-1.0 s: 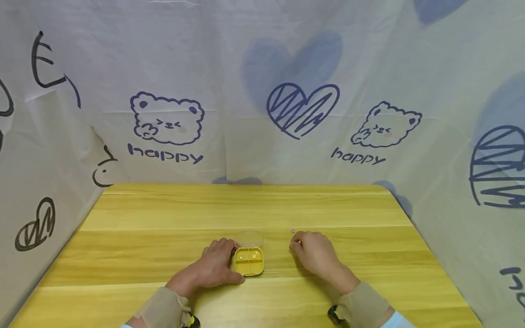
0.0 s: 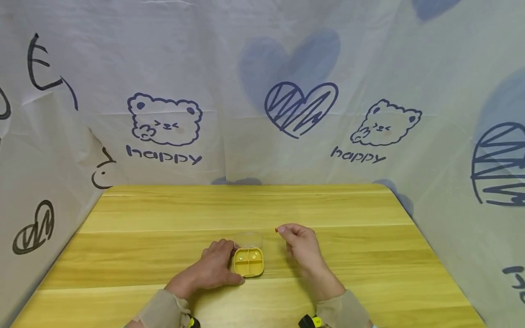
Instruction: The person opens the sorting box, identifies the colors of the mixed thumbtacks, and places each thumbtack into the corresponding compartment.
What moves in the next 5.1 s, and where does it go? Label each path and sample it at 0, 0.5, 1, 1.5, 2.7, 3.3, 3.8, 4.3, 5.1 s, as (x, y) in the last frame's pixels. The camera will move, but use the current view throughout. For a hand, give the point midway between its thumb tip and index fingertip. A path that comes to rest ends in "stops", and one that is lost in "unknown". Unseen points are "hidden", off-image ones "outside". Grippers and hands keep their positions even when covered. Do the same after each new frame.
red thumbtack: (276, 231) (275, 231) (281, 226) (291, 223) (293, 223) (268, 236) hidden hidden (242, 272)
right hand: (276, 227) (273, 229) (280, 224) (290, 221) (290, 222) (267, 233) (244, 255) (241, 262) (261, 239)

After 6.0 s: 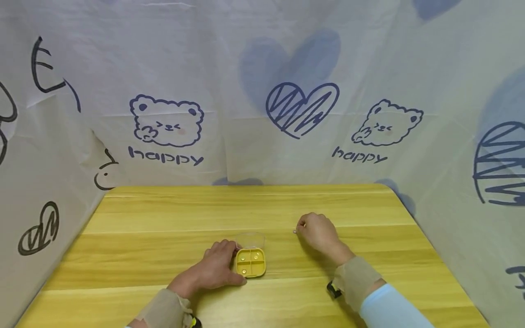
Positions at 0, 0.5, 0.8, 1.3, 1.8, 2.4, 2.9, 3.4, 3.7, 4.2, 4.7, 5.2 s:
purple thumbtack: (294, 231) hidden hidden hidden hidden (278, 234) (279, 229) (280, 230) (282, 230) (280, 231) (263, 255) (261, 260)
right hand: (293, 227) (291, 226) (291, 226) (293, 225) (287, 226) (277, 229) (277, 226) (279, 226) (280, 226) (278, 228) (261, 249) (255, 262)

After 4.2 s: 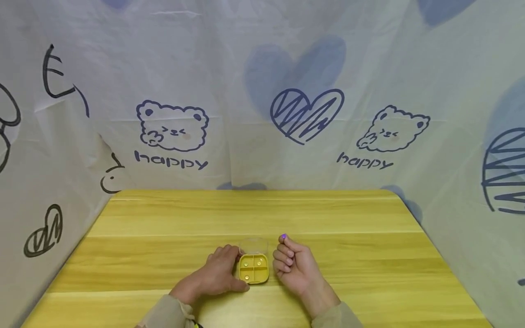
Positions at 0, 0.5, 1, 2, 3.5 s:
purple thumbtack: (284, 237) (266, 261) (264, 266) (260, 277) hidden
right hand: (281, 234) (264, 255) (258, 267) (265, 244) (258, 260)

